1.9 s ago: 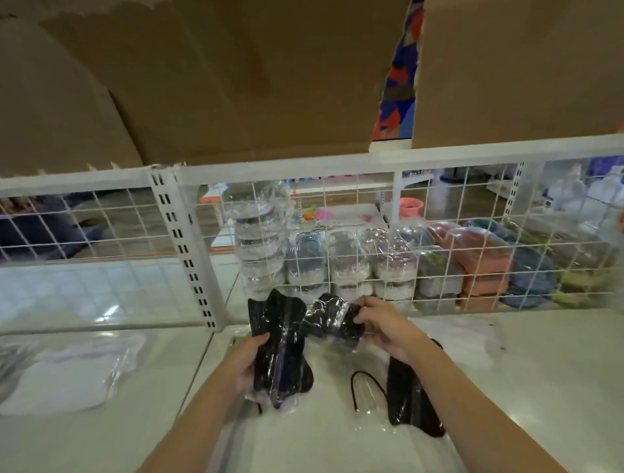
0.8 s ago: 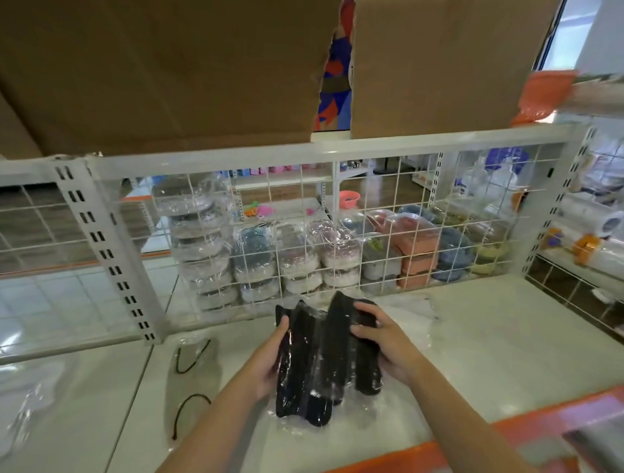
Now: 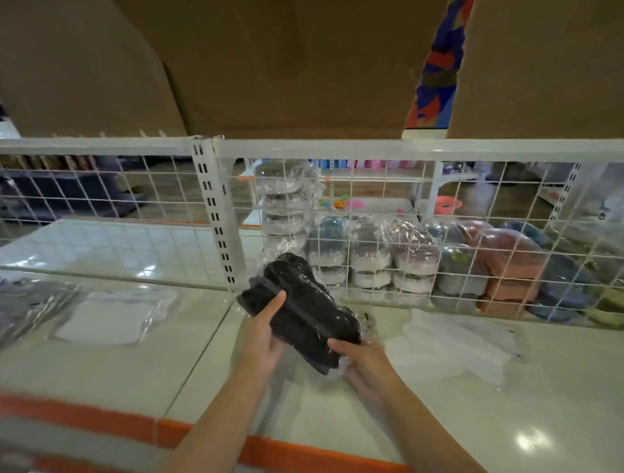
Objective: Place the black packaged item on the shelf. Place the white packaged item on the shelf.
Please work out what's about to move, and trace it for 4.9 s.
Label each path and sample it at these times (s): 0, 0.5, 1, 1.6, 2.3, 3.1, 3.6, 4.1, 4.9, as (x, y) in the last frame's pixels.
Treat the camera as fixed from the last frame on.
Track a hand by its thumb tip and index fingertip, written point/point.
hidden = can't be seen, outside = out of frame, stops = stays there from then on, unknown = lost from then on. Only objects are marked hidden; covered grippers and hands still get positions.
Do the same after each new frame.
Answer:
small bundle of black packaged masks: (302, 312) (284, 353) (197, 351) (139, 330) outside outside outside outside hidden
left hand: (289, 294)/(291, 288) (259, 364)/(249, 353) (189, 362)/(175, 342) (144, 346)/(140, 337) outside outside outside (81, 309)/(91, 306) (306, 339)/(312, 339)
right hand: (324, 349)/(325, 327) (316, 345)/(322, 328) (259, 350)/(268, 338) (216, 334)/(218, 325) outside outside outside (107, 328)/(118, 312) (361, 370)/(373, 362)

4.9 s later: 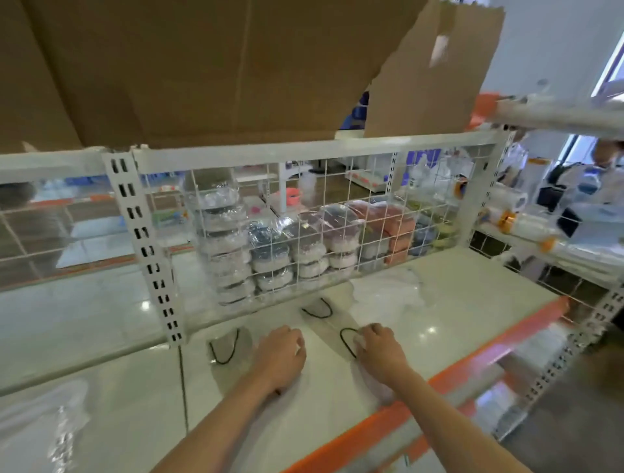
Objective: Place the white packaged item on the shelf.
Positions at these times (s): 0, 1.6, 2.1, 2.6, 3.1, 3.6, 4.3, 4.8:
white packaged masks: (387, 295) (379, 346) (357, 330) (334, 315) (354, 333) (348, 339) (319, 319) (359, 353)
single black packaged mask: hidden (374, 269) (398, 316) (413, 292) stops
left hand: (302, 344)/(302, 341) (354, 331)/(365, 329) unknown
right hand: (359, 342)/(359, 332) (396, 270)/(391, 273) (395, 298)/(388, 289) (405, 325)/(407, 319) (398, 326)/(394, 332) (371, 332)/(368, 322) (384, 290)/(381, 285) (394, 313)/(389, 306)

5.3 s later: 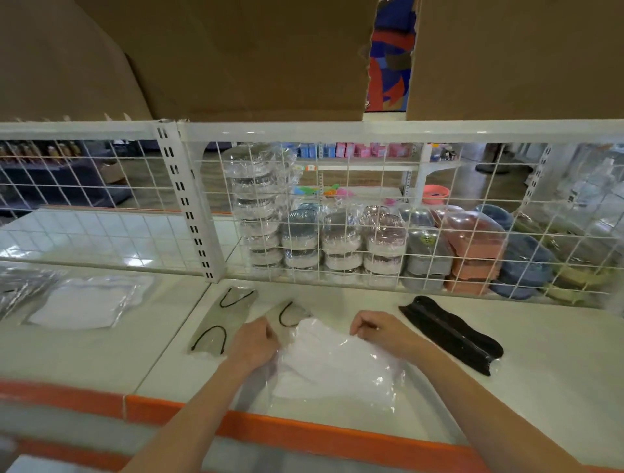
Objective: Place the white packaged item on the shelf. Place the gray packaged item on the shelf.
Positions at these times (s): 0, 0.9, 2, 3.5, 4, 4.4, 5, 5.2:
white packaged masks: (333, 363) (303, 341) (90, 345) (72, 312) stops
gray packaged mask: (222, 319) (222, 319) (222, 319) (221, 319) (233, 318) (275, 331) (225, 321) (215, 328)
gray packaged mask: (288, 317) (288, 317) (288, 317) (278, 337) (282, 339) (294, 336) (231, 324) (220, 330)
left hand: (272, 333)/(272, 335) (277, 338)/(266, 338) (30, 344)/(16, 317) (217, 326)/(212, 319) (230, 315)/(231, 320) (282, 348)/(266, 329) (191, 305)/(178, 294) (181, 348)/(168, 331)
right hand: (361, 332)/(352, 335) (340, 339)/(345, 325) (118, 334)/(119, 330) (264, 336)/(304, 321) (319, 329)/(321, 327) (319, 336)/(318, 341) (267, 320)/(268, 323) (252, 312)/(251, 300)

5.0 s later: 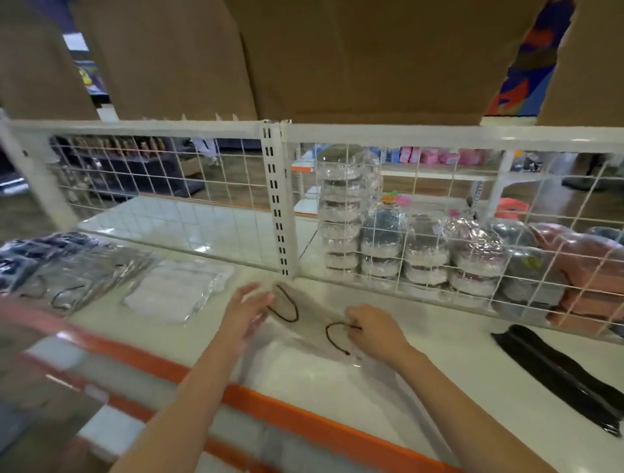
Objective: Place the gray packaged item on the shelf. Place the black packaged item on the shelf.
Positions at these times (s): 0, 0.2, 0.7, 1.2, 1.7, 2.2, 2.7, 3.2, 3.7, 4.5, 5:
gray packaged mask: (312, 322) (299, 327) (261, 312) (142, 280) (55, 288) (31, 289) (45, 283) stops
gray packaged mask: (315, 326) (302, 329) (269, 325) (157, 291) (70, 293) (42, 293) (48, 287) stops
single black packaged mask: (561, 375) (561, 375) (561, 375) (561, 375) (561, 375) (561, 375) (561, 375) (561, 375) (561, 367) (364, 326) (115, 299)
left hand: (281, 301)/(268, 288) (268, 342)/(256, 323) (244, 320)/(234, 307) (133, 292)/(128, 276) (51, 274)/(51, 272) (45, 299)/(55, 300) (108, 283)/(114, 284) (277, 296)/(279, 296) (444, 360)/(444, 359) (321, 330)/(323, 335) (100, 308)/(109, 308)
right hand: (352, 327)/(356, 332) (336, 316)/(334, 304) (301, 318)/(301, 303) (186, 288)/(189, 281) (115, 288)/(117, 290) (64, 290)/(82, 280) (141, 273)/(150, 261) (305, 310)/(317, 299) (552, 405)/(574, 385) (372, 333)/(376, 330) (141, 297)/(142, 297)

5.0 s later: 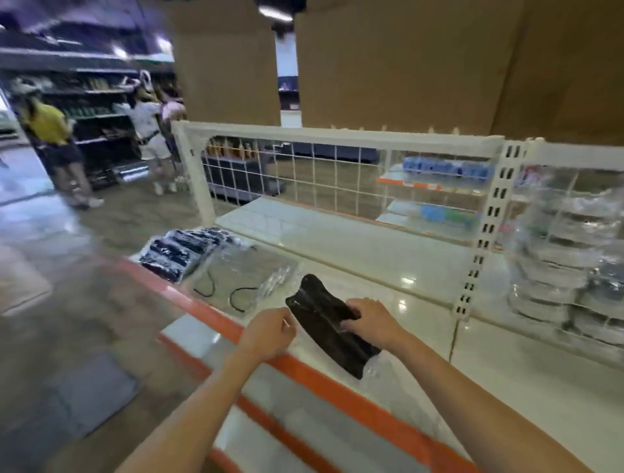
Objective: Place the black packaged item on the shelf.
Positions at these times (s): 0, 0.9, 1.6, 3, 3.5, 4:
single black packaged mask: (331, 325) (145, 244) (144, 232) hidden hidden hidden
large stack of black packaged masks: (185, 248) (185, 248) (185, 248) (206, 254) (186, 240) (173, 244)
left hand: (293, 324)/(296, 324) (118, 272)/(121, 276) (168, 254)/(185, 231) (206, 216)/(213, 226) (180, 209)/(193, 220) (152, 244)/(179, 227)
right hand: (341, 322)/(345, 323) (175, 245)/(175, 247) (174, 261)/(198, 232) (229, 232)/(254, 236) (205, 218)/(226, 222) (171, 254)/(209, 231)

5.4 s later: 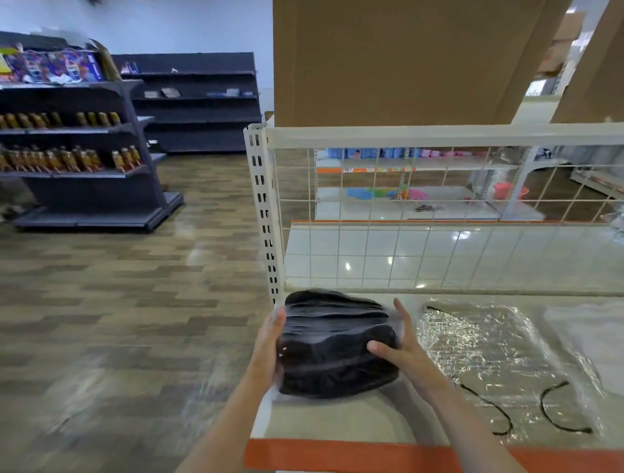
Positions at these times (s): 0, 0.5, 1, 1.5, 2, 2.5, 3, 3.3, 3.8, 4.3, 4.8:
large stack of black packaged masks: (336, 343) (339, 343) (340, 346) (338, 338) (337, 352) (335, 354) (331, 344) (332, 326) (333, 332) (329, 337) (330, 332)
left hand: (292, 306)/(299, 308) (282, 298)/(286, 302) (299, 303)/(293, 304) (299, 286)/(298, 296) (292, 290)/(291, 296) (312, 384)/(282, 320) (301, 379)/(275, 315) (306, 371)/(285, 311) (306, 368)/(290, 306) (299, 372)/(287, 312) (298, 366)/(281, 305)
right hand: (365, 355)/(388, 300) (364, 356)/(379, 308) (364, 357)/(381, 310) (361, 343)/(380, 312) (358, 350)/(375, 313) (355, 344)/(371, 325) (365, 387)/(375, 312) (366, 367)/(373, 309) (362, 355)/(378, 301) (360, 367)/(352, 320) (374, 359)/(373, 299)

